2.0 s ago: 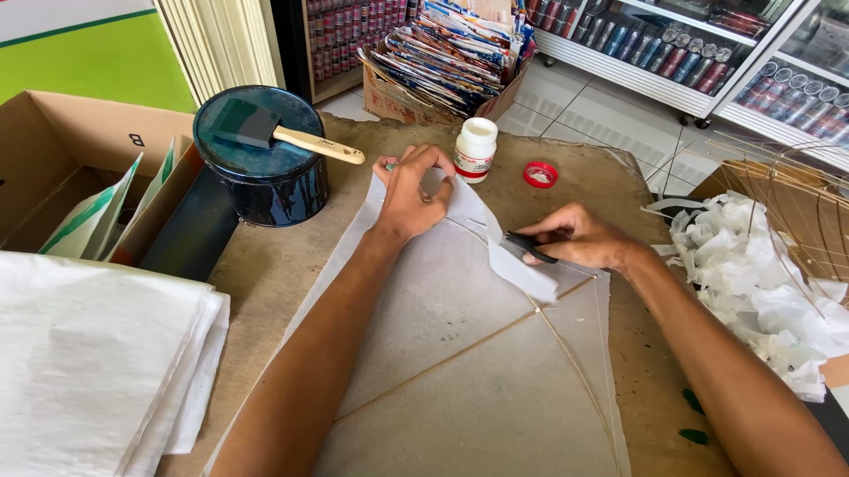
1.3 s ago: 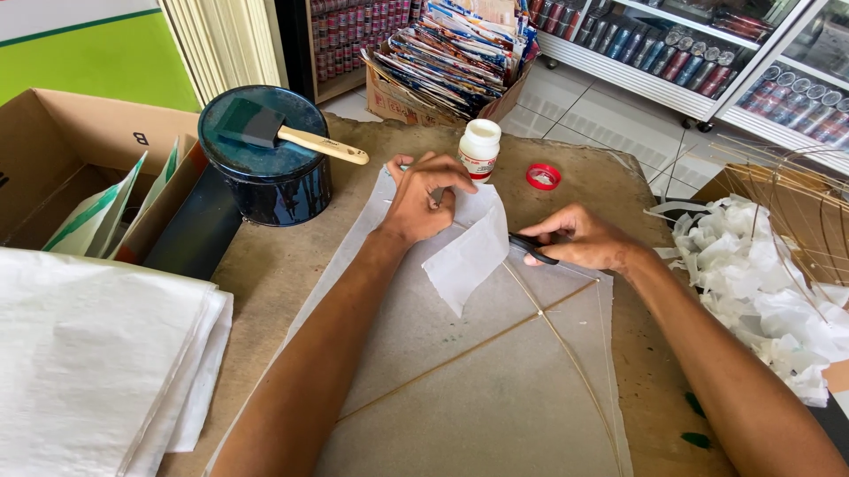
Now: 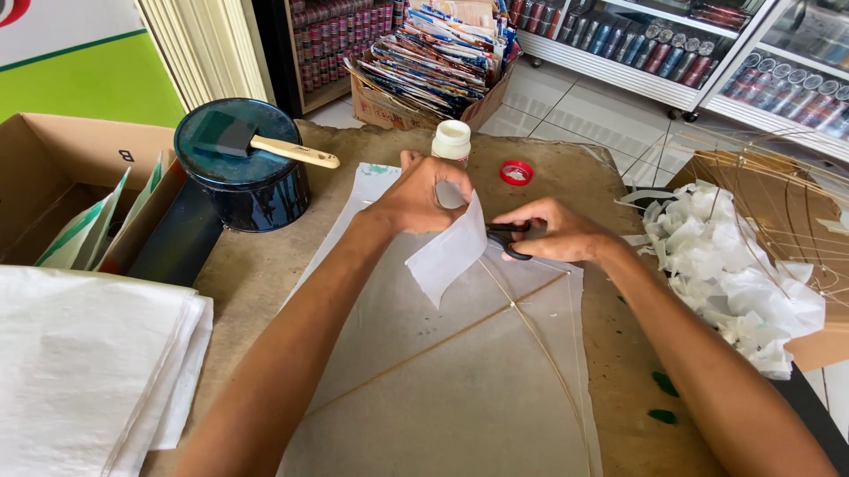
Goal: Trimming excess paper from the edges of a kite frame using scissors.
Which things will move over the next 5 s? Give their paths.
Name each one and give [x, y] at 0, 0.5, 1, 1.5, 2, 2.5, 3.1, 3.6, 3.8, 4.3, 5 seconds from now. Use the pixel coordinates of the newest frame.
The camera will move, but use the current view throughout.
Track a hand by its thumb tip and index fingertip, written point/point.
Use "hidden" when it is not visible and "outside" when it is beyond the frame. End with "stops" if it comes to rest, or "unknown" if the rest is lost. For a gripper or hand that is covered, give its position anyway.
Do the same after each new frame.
black-handled scissors: [499, 235] [542, 246] [547, 179] [506, 179] [528, 181] [532, 168] [531, 241] [514, 240] [506, 239] [502, 241] [498, 238]
white paper kite with bamboo frame: [440, 344] [428, 345] [430, 341] [435, 340] [441, 358] [491, 371] [492, 366] stops
white paper offcut strip: [451, 249] [492, 208] [506, 213] [504, 222] [494, 212] [501, 218] [498, 211] [493, 211] [486, 211] stops
left hand: [460, 214]/[470, 211] [474, 190]/[461, 183] [487, 199]/[486, 189] [477, 208]/[472, 176] [403, 200]/[412, 199] [434, 216]/[432, 213] [427, 212]/[423, 208] stops
right hand: [505, 262]/[494, 225] [560, 279]/[550, 236] [536, 209]/[540, 171] [512, 201]/[504, 174] [542, 203]/[529, 179] [539, 193]/[537, 161] [539, 265]/[527, 249] [523, 261]/[511, 248] [517, 263]/[500, 246] [514, 265]/[495, 243] [511, 261]/[493, 234]

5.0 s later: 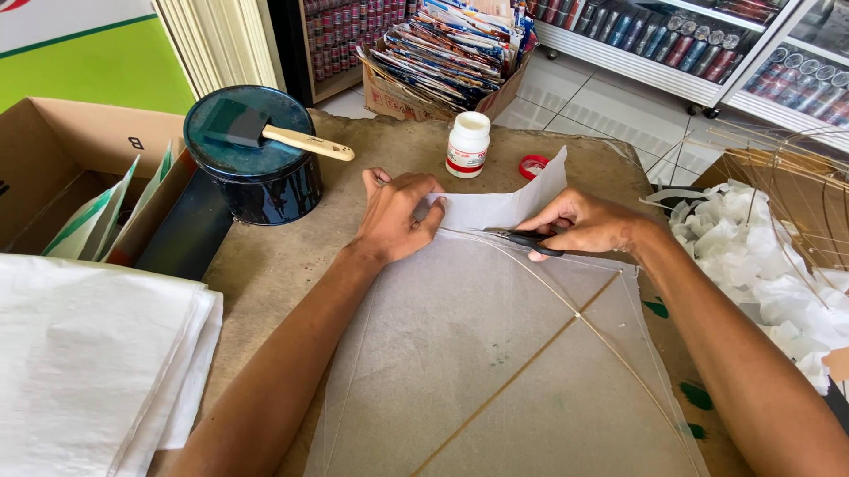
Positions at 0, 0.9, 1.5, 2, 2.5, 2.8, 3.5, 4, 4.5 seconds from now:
black-handled scissors: [517, 237] [508, 234] [502, 233] [495, 232] [492, 231] [491, 231] [485, 230] [486, 231] [489, 237]
white paper kite with bamboo frame: [507, 368] [503, 368] [504, 367] [504, 365] [501, 364] [500, 366] [498, 366] [486, 369] [495, 373]
left hand: [440, 207]/[441, 203] [439, 204]/[440, 203] [439, 203]/[440, 202] [439, 204]/[440, 203] [440, 204]/[441, 202] [438, 205]/[441, 202] [435, 206]/[440, 201] [415, 202]/[427, 191] [430, 206]/[438, 198]
right hand: [531, 261]/[511, 233] [522, 258]/[501, 231] [519, 255]/[499, 235] [514, 257]/[498, 240] [504, 254]/[504, 244] [500, 256]/[505, 242] [499, 252]/[495, 235] [495, 256]/[483, 239] [496, 261]/[492, 252]

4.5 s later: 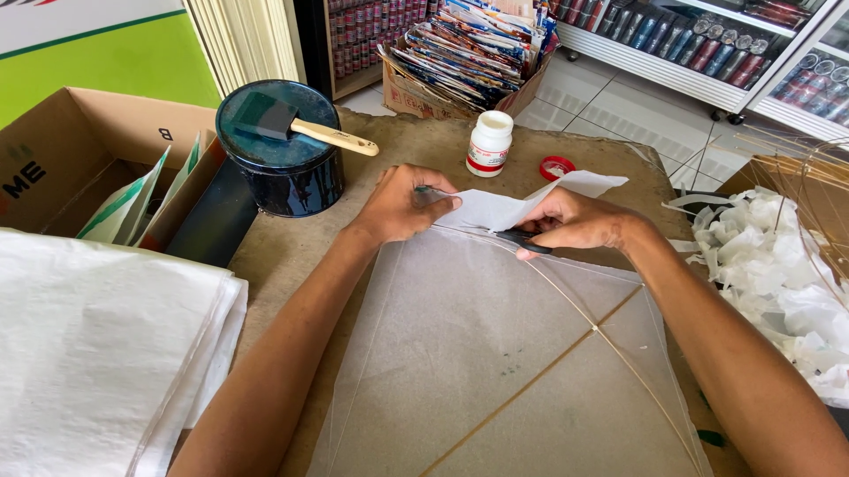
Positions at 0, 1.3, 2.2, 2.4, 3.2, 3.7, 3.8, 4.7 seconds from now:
black-handled scissors: [511, 236] [496, 239] [496, 241] [496, 241] [500, 239] [452, 224] stops
white paper offcut strip: [517, 207] [500, 205] [496, 208] [494, 210] [488, 211] stops
right hand: [517, 259]/[513, 250] [500, 256]/[498, 247] [484, 260]/[486, 239] [478, 259]/[482, 238] [486, 253]/[480, 220] [482, 247]/[476, 214] [478, 243]/[471, 211] [463, 244]/[451, 209]

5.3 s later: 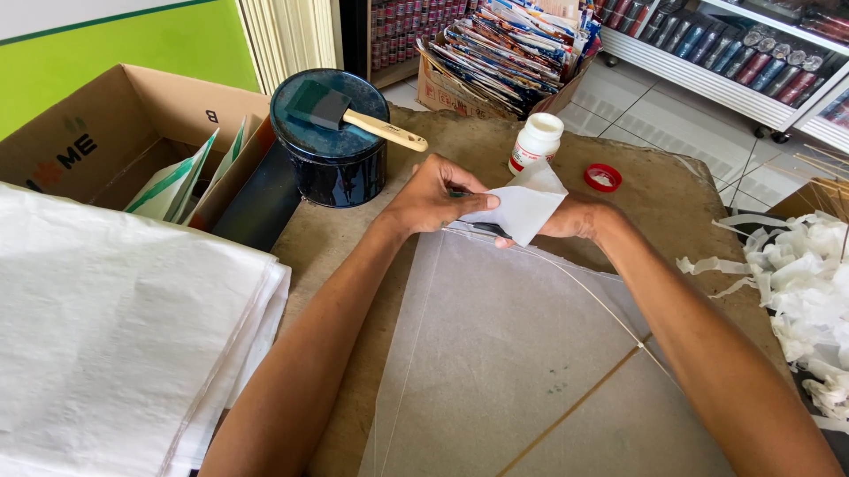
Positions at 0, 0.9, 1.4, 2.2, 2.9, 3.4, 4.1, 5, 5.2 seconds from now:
black-handled scissors: [488, 228] [482, 226] [478, 224] [499, 216] [655, 290] [798, 279] [833, 272] outside outside
white paper offcut strip: [527, 205] [527, 197] [530, 192] [530, 180] [576, 202] [761, 234] [737, 246] hidden hidden
left hand: [501, 204]/[500, 197] [500, 199]/[500, 190] [503, 197]/[502, 189] [495, 185]/[501, 180] [557, 198]/[566, 182] [731, 226]/[729, 183] [732, 239]/[740, 226] [769, 283]/[768, 282] [782, 295]/[774, 291]
right hand: [499, 247]/[488, 216] [481, 239]/[488, 217] [477, 238]/[486, 216] [494, 238]/[499, 221] [673, 325]/[663, 285] [780, 306]/[791, 276] [797, 292]/[803, 272] [833, 302]/[831, 295] outside

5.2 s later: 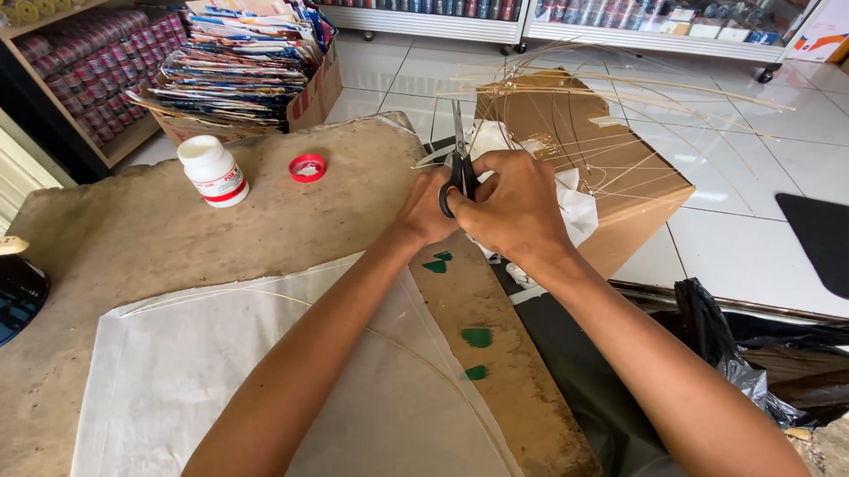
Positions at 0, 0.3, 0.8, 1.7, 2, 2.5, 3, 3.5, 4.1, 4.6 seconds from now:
black-handled scissors: [460, 167] [458, 169] [458, 170] [325, 240] [267, 277] [281, 280] [316, 248] [322, 232] [361, 202] [350, 221]
white paper kite with bamboo frame: [308, 391] [308, 391] [308, 391] [308, 391] [313, 409] [313, 410] [316, 407] [272, 438] [260, 443] [271, 431]
left hand: [461, 205]/[460, 203] [469, 204]/[462, 191] [484, 207]/[459, 185] [284, 301]/[283, 277] [208, 354]/[184, 305] [192, 338]/[190, 307] [256, 294]/[276, 270] [294, 286]/[319, 266] [361, 308]/[343, 277] [385, 333]/[375, 311]
right hand: [446, 198]/[456, 190] [450, 202]/[459, 189] [443, 204]/[455, 191] [336, 268]/[328, 233] [284, 301]/[274, 266] [297, 305]/[290, 274] [325, 280]/[324, 243] [335, 262]/[331, 228] [369, 232]/[370, 199] [361, 246]/[357, 214]

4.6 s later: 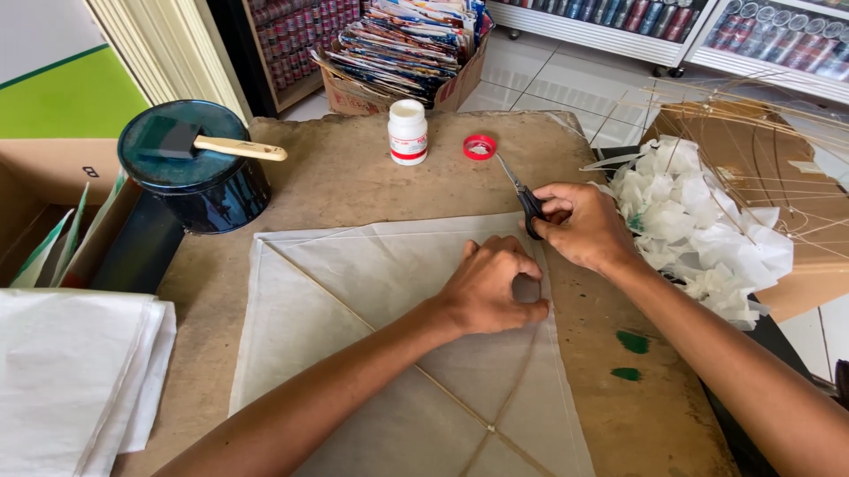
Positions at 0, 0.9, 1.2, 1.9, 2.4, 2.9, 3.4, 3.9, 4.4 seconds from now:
black-handled scissors: [527, 200] [535, 203] [533, 206] [542, 196] [541, 196] [561, 203] [575, 222] stops
white paper kite with bamboo frame: [409, 360] [393, 345] [397, 352] stops
left hand: [552, 307]/[538, 286] [501, 222]/[500, 214] stops
right hand: [533, 225]/[533, 196] [543, 223]/[535, 194] [541, 225]/[536, 195] [537, 222]/[532, 191] [547, 219]/[539, 189] [568, 232]/[561, 195] [592, 248]/[575, 210] stops

